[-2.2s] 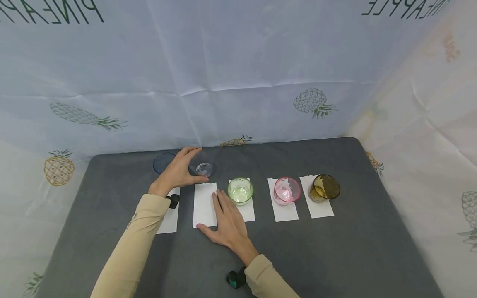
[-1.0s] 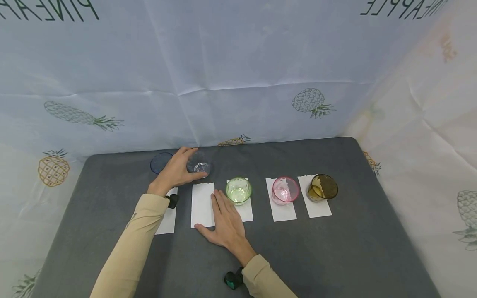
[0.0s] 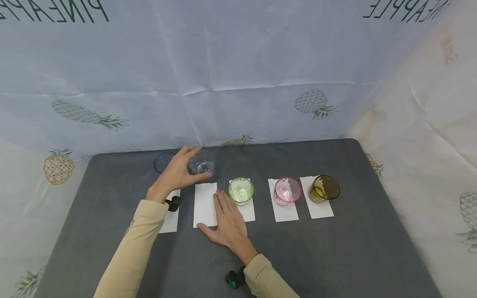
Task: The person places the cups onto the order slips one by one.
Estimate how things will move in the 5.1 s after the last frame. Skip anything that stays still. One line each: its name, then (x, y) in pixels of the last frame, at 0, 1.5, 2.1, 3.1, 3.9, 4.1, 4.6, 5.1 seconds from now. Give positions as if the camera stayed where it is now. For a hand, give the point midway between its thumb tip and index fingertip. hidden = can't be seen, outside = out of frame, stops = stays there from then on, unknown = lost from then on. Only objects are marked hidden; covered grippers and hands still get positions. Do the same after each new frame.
clear glass cup: (202, 165) (196, 200) (199, 200) stops
left hand: (203, 162) (197, 199) (199, 201) (204, 198) (202, 196) (194, 192) (168, 176) (162, 168)

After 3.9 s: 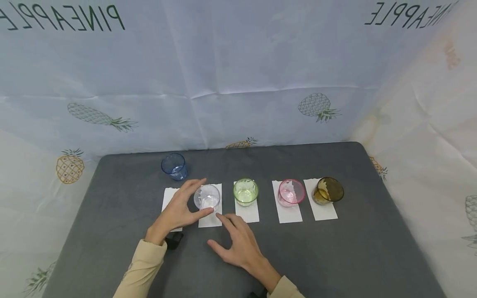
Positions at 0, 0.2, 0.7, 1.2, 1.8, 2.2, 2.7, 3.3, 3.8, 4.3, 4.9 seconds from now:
blue glass cup: (174, 166) (174, 166) (174, 166) (174, 166) (174, 166) (175, 166) (175, 166) (175, 166) (175, 166) (173, 170) (170, 185)
left hand: (207, 196) (200, 192) (175, 176) (169, 168) unknown
right hand: (210, 230) (204, 234) (186, 231) (177, 222) stops

